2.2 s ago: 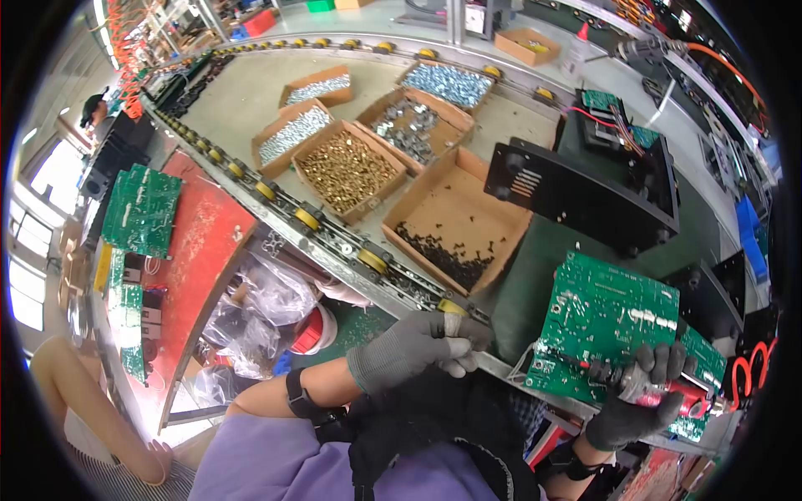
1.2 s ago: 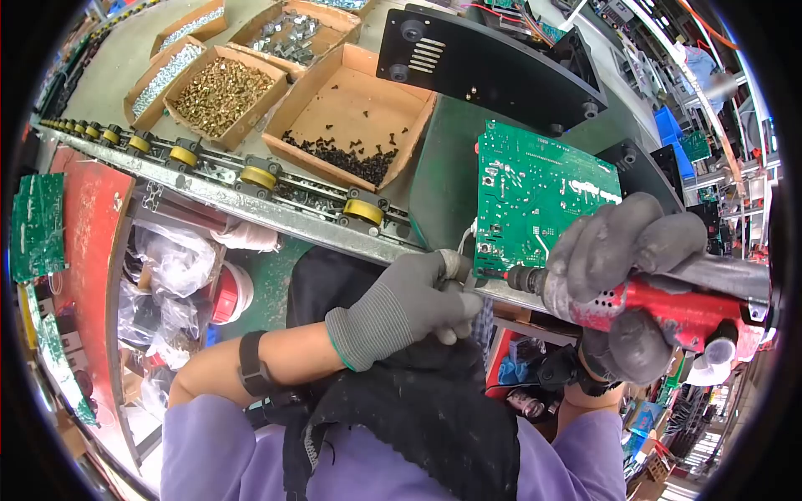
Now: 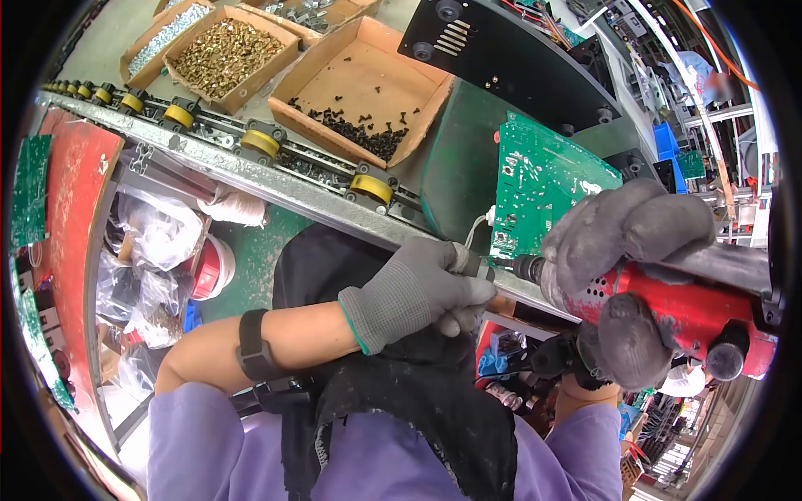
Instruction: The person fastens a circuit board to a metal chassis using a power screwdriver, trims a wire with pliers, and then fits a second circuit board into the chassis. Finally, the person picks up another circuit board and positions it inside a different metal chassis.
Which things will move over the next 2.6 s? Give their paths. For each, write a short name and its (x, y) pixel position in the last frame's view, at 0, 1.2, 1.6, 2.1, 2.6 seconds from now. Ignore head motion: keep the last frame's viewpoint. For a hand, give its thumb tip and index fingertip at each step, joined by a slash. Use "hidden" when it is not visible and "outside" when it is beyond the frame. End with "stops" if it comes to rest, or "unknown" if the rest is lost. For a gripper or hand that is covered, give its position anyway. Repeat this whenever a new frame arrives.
red pneumatic screwdriver: (658, 307) (655, 285) (659, 279) stops
right hand: (589, 335)/(643, 226) (586, 311)/(636, 211) (576, 317)/(631, 192) (586, 320)/(632, 209) (583, 326)/(634, 211)

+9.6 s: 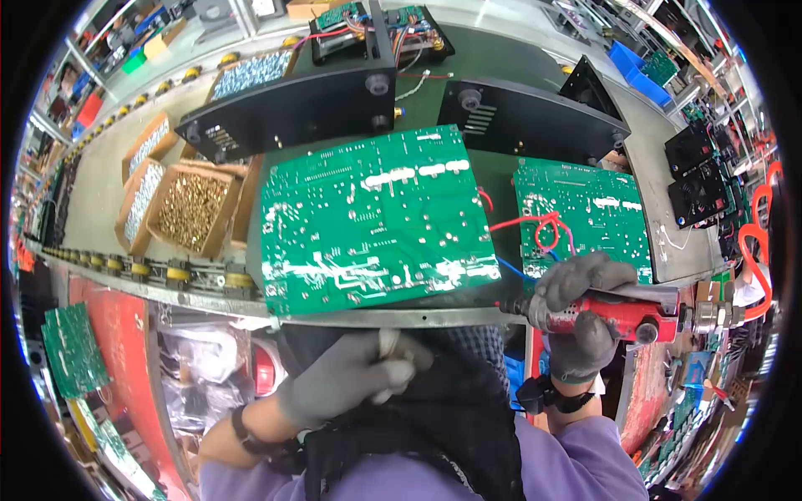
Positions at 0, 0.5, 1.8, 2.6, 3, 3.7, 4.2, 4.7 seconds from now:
red pneumatic screwdriver: (608, 313) (674, 324) (625, 290) (615, 286) (616, 285) (623, 279) stops
left hand: (411, 371)/(422, 363) (498, 309)/(499, 305) (495, 299)/(494, 299) (494, 294)/(494, 300) (494, 292)/(498, 302) (492, 293)/(503, 309) (464, 276)/(502, 305) (500, 310)/(504, 315)
right hand: (591, 327)/(600, 272) (711, 359)/(728, 284) (594, 304)/(585, 180) (586, 299)/(578, 179) (588, 299)/(580, 179) (572, 284)/(568, 173) (583, 302)/(578, 180) (573, 317)/(572, 202)

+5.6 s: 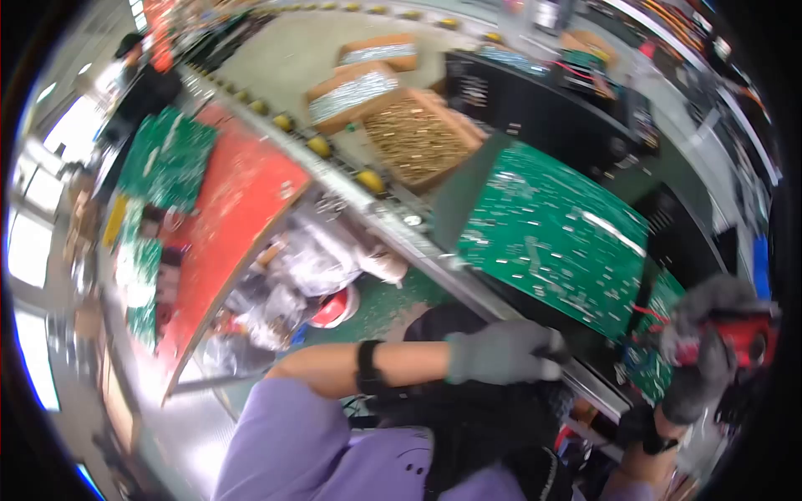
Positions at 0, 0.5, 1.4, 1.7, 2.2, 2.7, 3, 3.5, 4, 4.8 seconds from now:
left hand: (553, 374)/(561, 354) (550, 392)/(558, 377) (681, 255)/(678, 257) (658, 185)/(653, 202) (656, 229)/(660, 224) (663, 232)/(670, 226) (660, 238)/(666, 233) (668, 252)/(671, 241) (673, 284)/(675, 280) (675, 364)/(675, 359)
right hand: (705, 335)/(720, 289) (744, 377)/(745, 358) (605, 352)/(630, 329) (405, 286)/(426, 244) (425, 329)/(429, 277) (430, 310)/(428, 263) (451, 309)/(448, 257) (482, 322)/(472, 264) (506, 337)/(486, 266) (541, 443)/(505, 340)

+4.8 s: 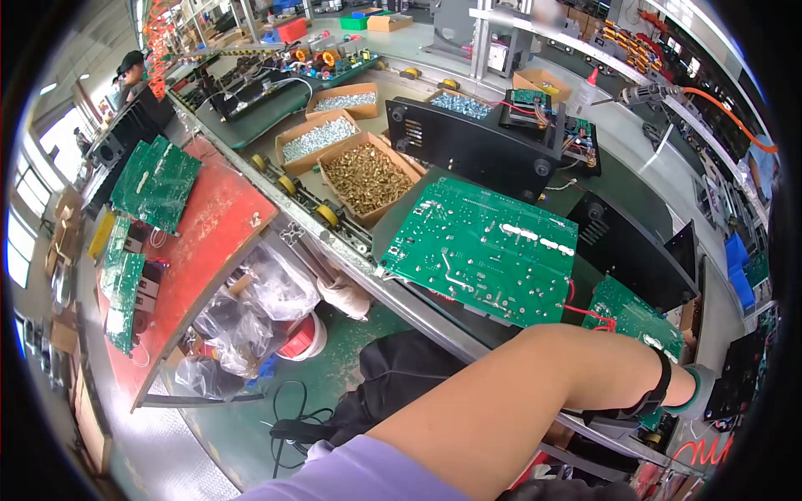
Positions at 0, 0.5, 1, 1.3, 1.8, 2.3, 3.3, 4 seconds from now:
red pneumatic screwdriver: hidden outside outside outside hidden hidden (668, 291) (655, 284)
teal-handled pliers: hidden hidden hidden outside (588, 426) (489, 319) (507, 331) (508, 333)
left hand: (672, 410)/(672, 405) (662, 456)/(666, 456) (614, 471)/(616, 470) (614, 492)/(646, 470) (531, 460)/(558, 424) (431, 337)/(436, 326) (457, 345)/(467, 334) (467, 337)/(475, 333)
right hand: outside/(566, 462) outside/(635, 492) outside outside (648, 498)/(664, 489) (673, 490)/(682, 489) (665, 304)/(671, 242) (595, 312)/(617, 255)

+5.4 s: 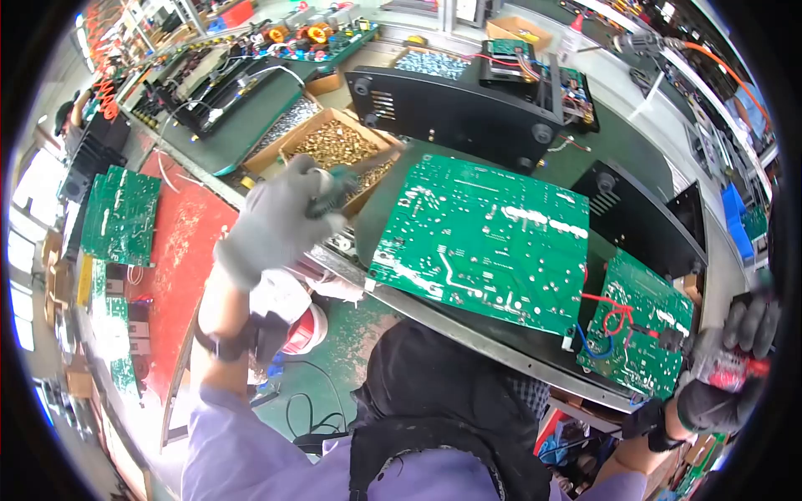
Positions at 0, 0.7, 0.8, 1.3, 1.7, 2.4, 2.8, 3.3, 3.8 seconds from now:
red pneumatic screwdriver: (729, 366) (680, 412) (659, 407) (666, 409) (663, 409) (657, 403) (654, 397) (659, 371) (660, 366)
teal-handled pliers: (345, 178) (325, 174) stops
large green circuit board: (486, 243) (486, 243) (486, 243) (603, 298) (632, 290) stops
dark green assembly pallet: (566, 169) (581, 184) (592, 197) (612, 229) stops
left hand: (336, 227)/(330, 203) (385, 216)/(393, 210) (408, 221)/(411, 221) (545, 250)/(550, 251) (536, 233)/(533, 230) (458, 210)/(457, 207) (452, 211)/(451, 208) (547, 269)/(560, 262) (548, 272)/(558, 267)

